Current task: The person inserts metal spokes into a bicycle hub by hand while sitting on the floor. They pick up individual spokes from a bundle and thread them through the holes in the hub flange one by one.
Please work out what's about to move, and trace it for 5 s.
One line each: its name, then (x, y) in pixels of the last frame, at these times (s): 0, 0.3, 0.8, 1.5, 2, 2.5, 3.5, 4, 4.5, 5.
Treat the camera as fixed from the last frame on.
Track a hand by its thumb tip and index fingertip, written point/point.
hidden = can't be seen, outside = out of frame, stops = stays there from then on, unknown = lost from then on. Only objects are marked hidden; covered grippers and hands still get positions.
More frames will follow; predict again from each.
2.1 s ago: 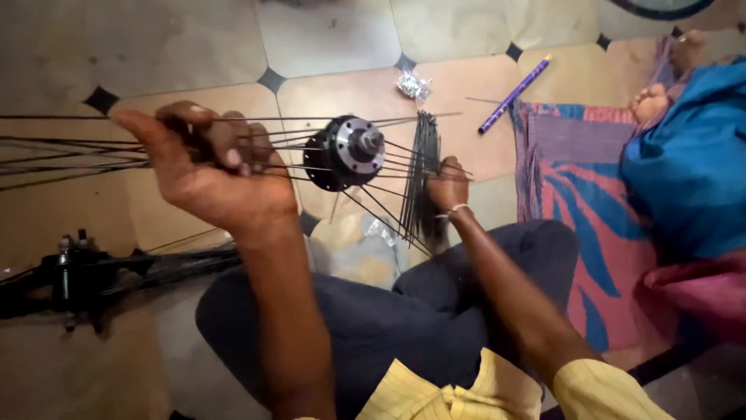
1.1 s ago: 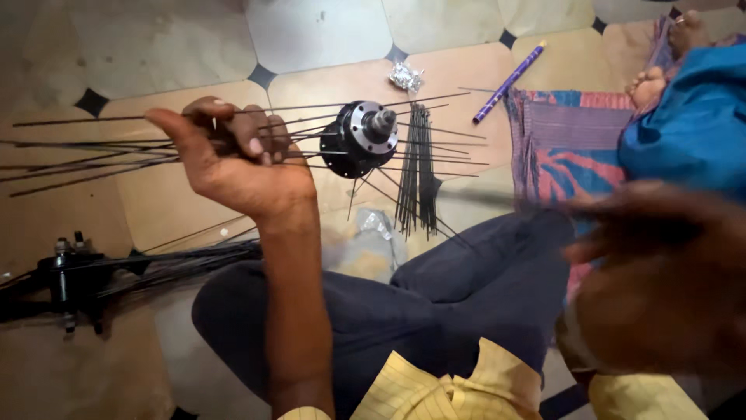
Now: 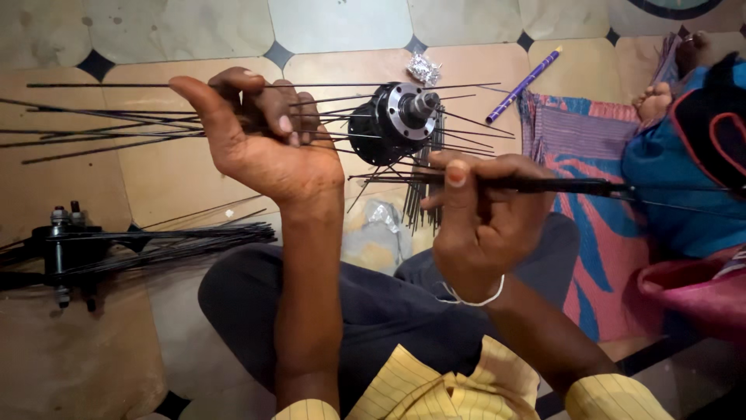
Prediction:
black bicycle hub with threaded spokes: (392, 123) (389, 122) (388, 121) (388, 126) (388, 127) (390, 127) (384, 129) (388, 135) (385, 143) (388, 144)
handful of black spokes: (525, 183) (523, 179) (449, 183) (511, 184) (625, 188) (583, 176) (618, 180) (636, 186) (687, 126) (691, 137)
left hand: (174, 101)/(250, 94) (170, 99)/(247, 91) (167, 96)/(250, 95) (173, 94)/(250, 92) (173, 93)/(249, 96) (168, 90)/(250, 95) (164, 85)/(245, 94) (174, 90)/(255, 97) (178, 94)/(250, 106) (190, 91)/(262, 111)
right hand: (458, 167)/(484, 166) (455, 164)/(480, 161) (438, 193)/(446, 189) (507, 167)/(499, 157) (697, 180)/(670, 149) (575, 152)/(588, 155) (646, 182)/(633, 167) (686, 196)/(668, 165) outside outside

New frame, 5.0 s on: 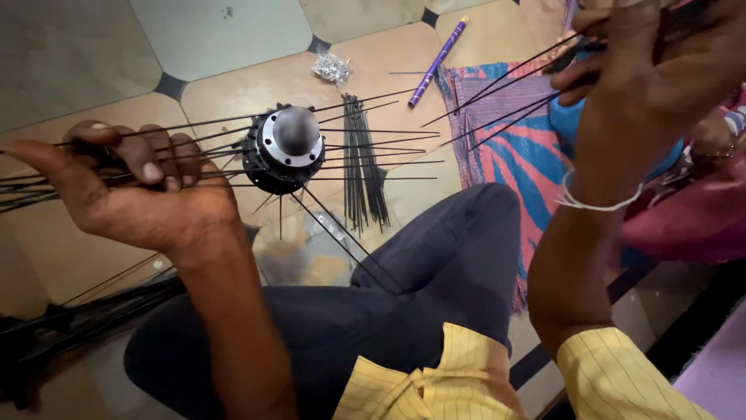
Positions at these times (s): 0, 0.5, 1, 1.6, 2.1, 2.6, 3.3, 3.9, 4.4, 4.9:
black bicycle hub with threaded spokes: (283, 149) (284, 152) (280, 149) (276, 145) (284, 149) (282, 147) (232, 140) (262, 146) (279, 157) (253, 151)
handful of black spokes: (577, 64) (568, 72) (535, 44) (522, 80) (460, 128) hidden hidden hidden hidden hidden
few black spokes: hidden hidden hidden hidden hidden hidden (380, 152) (492, 9) (552, 73) (439, 106)
left hand: (7, 163)/(119, 156) (10, 165)/(120, 155) outside/(117, 156) outside/(110, 156) (2, 161)/(114, 154) outside/(110, 154) outside/(51, 170) outside/(84, 152) (1, 160)/(105, 152) outside/(71, 155)
right hand: (637, 3)/(622, 7) (621, 93)/(632, 43) (618, 15)/(571, 27) (506, 67)/(492, 63) (452, 109)/(464, 96) (380, 134)/(385, 98) (382, 138)/(386, 132) (502, 41)/(497, 42) (576, 73)/(555, 68) (439, 82)/(438, 79)

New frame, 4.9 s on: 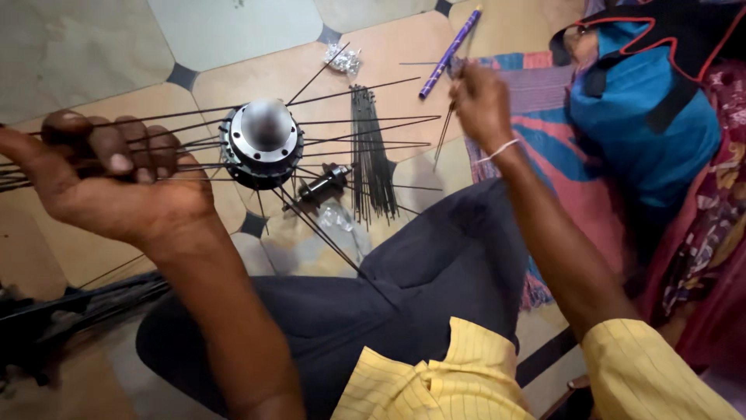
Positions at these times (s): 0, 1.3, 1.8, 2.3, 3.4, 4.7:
black bicycle hub with threaded spokes: (261, 144) (285, 150) (283, 148) (274, 153) (279, 183) (277, 173)
few black spokes: (455, 103) (462, 83) (431, 80) hidden hidden hidden
left hand: outside/(87, 142) (22, 130)/(117, 132) (6, 125)/(113, 127) outside/(100, 128) (61, 106)/(135, 125) (29, 109)/(117, 126)
right hand: (456, 78)/(455, 75) (449, 82)/(481, 66) (394, 87)/(413, 69) (417, 88)/(413, 86) (571, 65)/(547, 66) (340, 104)/(346, 100)

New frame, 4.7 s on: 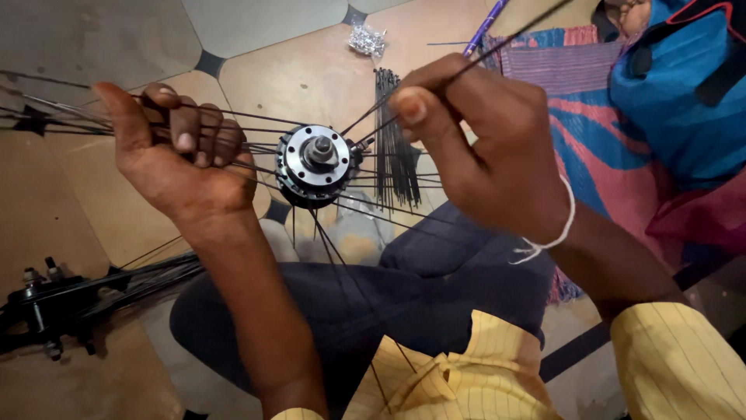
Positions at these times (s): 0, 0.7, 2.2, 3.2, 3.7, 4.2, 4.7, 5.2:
black bicycle hub with threaded spokes: (315, 166) (292, 175) (340, 157) (318, 151) (356, 173) (364, 198) (357, 193) (368, 170)
single black spoke: hidden (415, 143) (526, 193) hidden hidden hidden hidden hidden
single black spoke: hidden hidden hidden (436, 130) (585, 101) (555, 92) hidden hidden
left hand: (87, 96)/(166, 115) (44, 117)/(133, 132) (60, 158)/(168, 143) (28, 138)/(149, 135) (96, 138)/(200, 139) (112, 136)/(218, 145) (107, 138)/(207, 146) (153, 110)/(256, 140)
right hand: (396, 102)/(399, 97) (415, 132)/(418, 119) (405, 184)/(428, 171) (436, 119)/(438, 106) (660, 79)/(632, 57) (470, 117)/(493, 110) (519, 50)/(518, 43) (428, 139)/(436, 125)

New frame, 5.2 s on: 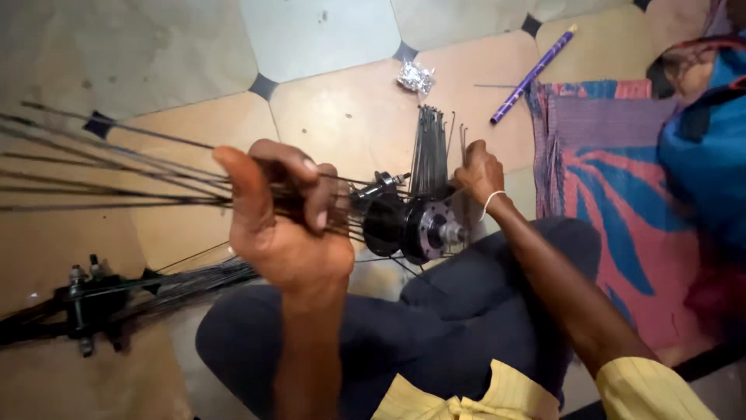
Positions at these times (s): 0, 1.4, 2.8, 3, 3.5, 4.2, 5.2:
black bicycle hub with threaded spokes: (406, 226) (467, 248) (472, 328) (472, 337) (464, 348) (492, 357) (590, 386)
single black spoke: (465, 175) (566, 265) hidden hidden hidden hidden hidden
single black spoke: hidden (499, 165) (440, 172) (431, 164) (470, 158) outside hidden
left hand: (214, 165)/(302, 192) (282, 192)/(369, 225) (287, 197)/(399, 281) (302, 216)/(422, 301) (301, 254)/(425, 327) (373, 263)/(470, 337) (721, 192)/(634, 340)
right hand: (463, 166)/(471, 153) (630, 330)/(643, 275) (433, 183)/(443, 170) (424, 184)/(438, 168) (467, 169)/(471, 166) outside (487, 200)/(455, 186)

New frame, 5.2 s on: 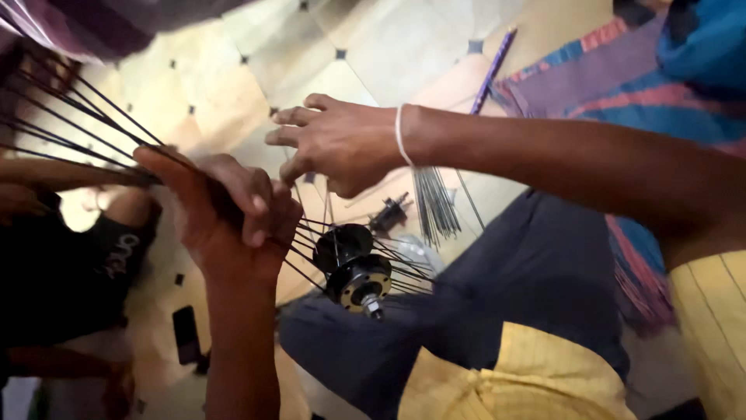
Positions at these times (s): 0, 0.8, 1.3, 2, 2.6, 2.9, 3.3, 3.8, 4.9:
black bicycle hub with threaded spokes: (352, 267) (286, 208) (299, 232) (294, 214) (268, 204) (262, 205) (259, 207) (280, 183) (283, 195)
left hand: (142, 164)/(249, 218) (157, 55)/(230, 100) (190, 109)/(271, 178) (253, 121)/(279, 132) (194, 109)/(208, 108) (195, 109)/(210, 113) (242, 126)/(232, 106) (201, 91)/(193, 101) (213, 96)/(212, 108)
right hand: (329, 181)/(290, 184) (292, 62)/(264, 53) (341, 171)/(310, 149) (302, 89)/(283, 64) (342, 201)/(350, 189) (338, 205)/(348, 191) (330, 170)/(327, 169) (324, 203)/(331, 188) (331, 230)/(346, 220)

